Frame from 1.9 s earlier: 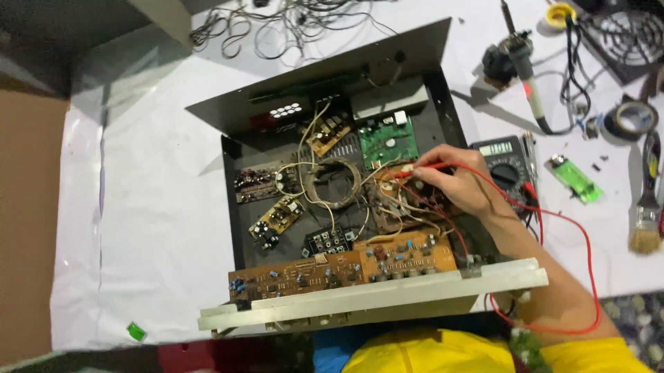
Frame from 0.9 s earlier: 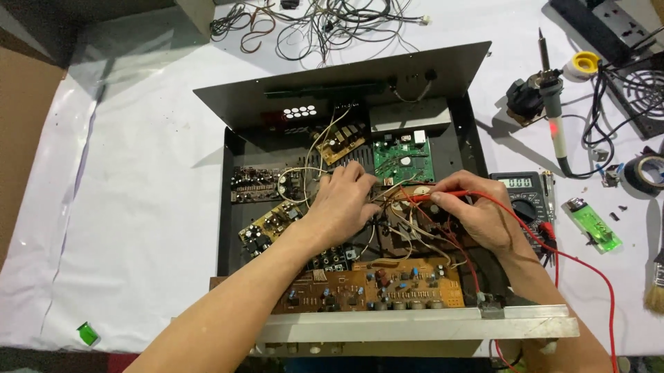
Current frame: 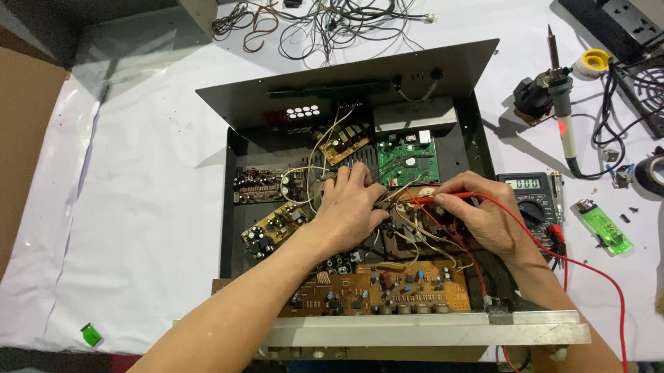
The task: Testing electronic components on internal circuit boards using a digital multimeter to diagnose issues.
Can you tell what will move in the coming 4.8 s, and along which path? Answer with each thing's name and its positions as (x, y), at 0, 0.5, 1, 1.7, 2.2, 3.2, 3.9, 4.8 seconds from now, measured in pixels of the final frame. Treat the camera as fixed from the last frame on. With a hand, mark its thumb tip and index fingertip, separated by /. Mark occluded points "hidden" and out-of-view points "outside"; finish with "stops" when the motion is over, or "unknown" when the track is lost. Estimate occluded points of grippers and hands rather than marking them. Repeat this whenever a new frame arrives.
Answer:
red multimeter probe: (433, 199) (434, 198) (434, 201) (431, 200) (435, 199) (435, 199) (482, 179) (492, 176)
left hand: (383, 217)/(378, 194) (384, 221)/(377, 200) (384, 219)/(377, 202) (384, 218)/(378, 201) (382, 217)/(379, 202) (383, 217)/(378, 200) (388, 204)/(385, 184) (391, 212)/(392, 193)
right hand: (437, 197)/(436, 194) (438, 196)/(436, 194) (437, 198)/(437, 196) (434, 200)/(434, 197) (437, 201)/(438, 194) (438, 199)/(436, 193) (489, 179)/(486, 172) (503, 156)/(494, 171)

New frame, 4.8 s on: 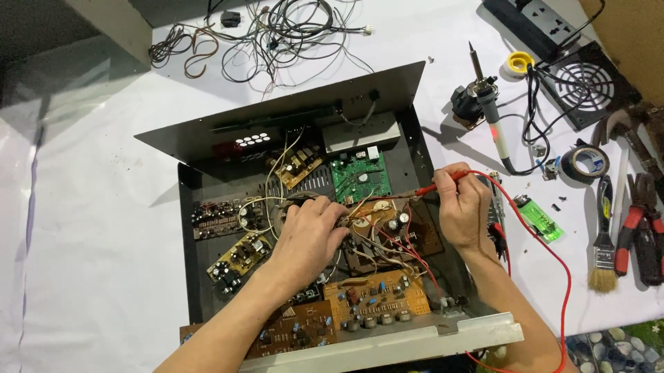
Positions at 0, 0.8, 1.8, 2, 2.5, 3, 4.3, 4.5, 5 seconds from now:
red multimeter probe: (436, 185) (528, 175) (517, 156) stops
clear-handled tester screwdriver: (496, 193) (496, 193) (496, 193) (496, 193) (496, 185) (543, 189) (437, 188) (431, 187) (439, 185)
right hand: (441, 168)/(436, 181) (543, 168)/(537, 172) (577, 162)/(567, 134) (517, 188)/(513, 182) (491, 199)/(498, 177) (556, 175)/(564, 173) (445, 169)/(447, 177) (424, 175)/(427, 183) (432, 172)/(431, 180)

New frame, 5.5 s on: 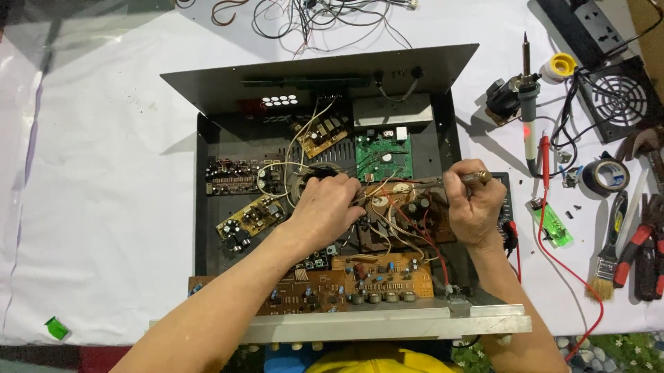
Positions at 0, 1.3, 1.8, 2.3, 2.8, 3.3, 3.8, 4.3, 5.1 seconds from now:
clear-handled tester screwdriver: (462, 179) (463, 200) (457, 205) (445, 201) (444, 205) (443, 201) (443, 202) (448, 203) (405, 212)
left hand: (359, 213)/(354, 197) (359, 213)/(355, 197) (359, 215)/(355, 197) (359, 214)/(355, 196) (358, 214)/(356, 195) (358, 214)/(357, 193) (373, 235)/(368, 221) (368, 227)/(361, 223) (358, 227)/(356, 223)
right hand: (451, 169)/(447, 178) (449, 188)/(444, 198) (440, 196)/(436, 208) (429, 197)/(428, 208) (426, 199)/(427, 210) (427, 195)/(427, 207) (427, 196)/(428, 207) (430, 193)/(430, 203) (390, 209)/(390, 211)

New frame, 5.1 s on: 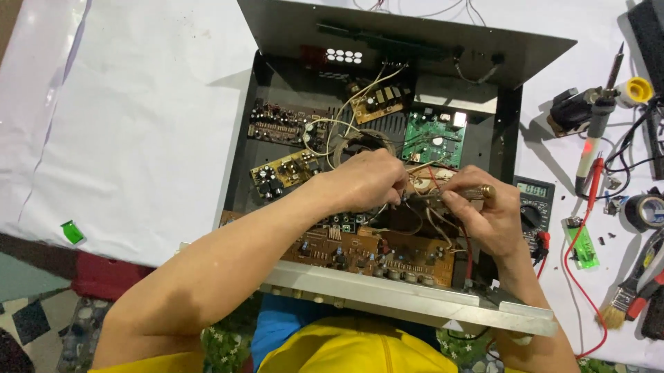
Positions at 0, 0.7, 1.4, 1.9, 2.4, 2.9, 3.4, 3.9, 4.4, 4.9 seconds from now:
left hand: (396, 202)/(395, 197) (396, 200)/(392, 196) (391, 199)/(387, 197) (389, 202)/(390, 196) (394, 201)/(395, 198) (395, 206)/(397, 201) (348, 129)/(349, 134) (389, 174)/(383, 171) (402, 200)/(400, 191) (389, 211)/(389, 205)
right hand: (443, 189)/(441, 190) (446, 194)/(443, 194) (442, 195)/(438, 194) (446, 195)/(440, 192) (447, 192)/(441, 193) (447, 190)/(441, 191) (459, 188)/(453, 186) (455, 185)/(453, 187) (459, 185)/(455, 184) (453, 186)/(448, 186)

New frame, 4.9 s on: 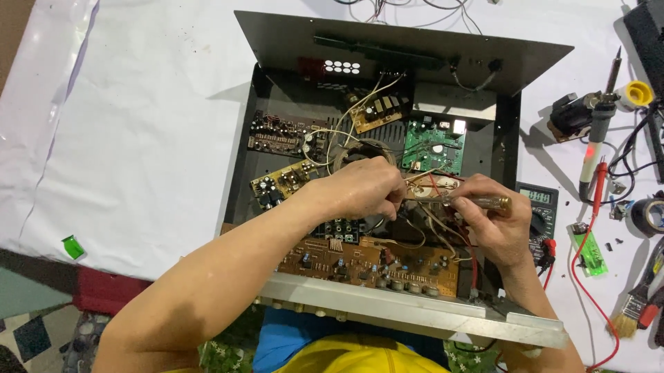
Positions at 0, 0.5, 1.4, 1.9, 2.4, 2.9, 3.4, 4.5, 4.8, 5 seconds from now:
right hand: (455, 194)/(450, 193) (451, 193)/(448, 192) (444, 201)/(440, 198) (442, 202)/(438, 200) (442, 201)/(439, 197) (442, 199)/(439, 196) (442, 200)/(441, 200) (448, 195)/(445, 194) stops

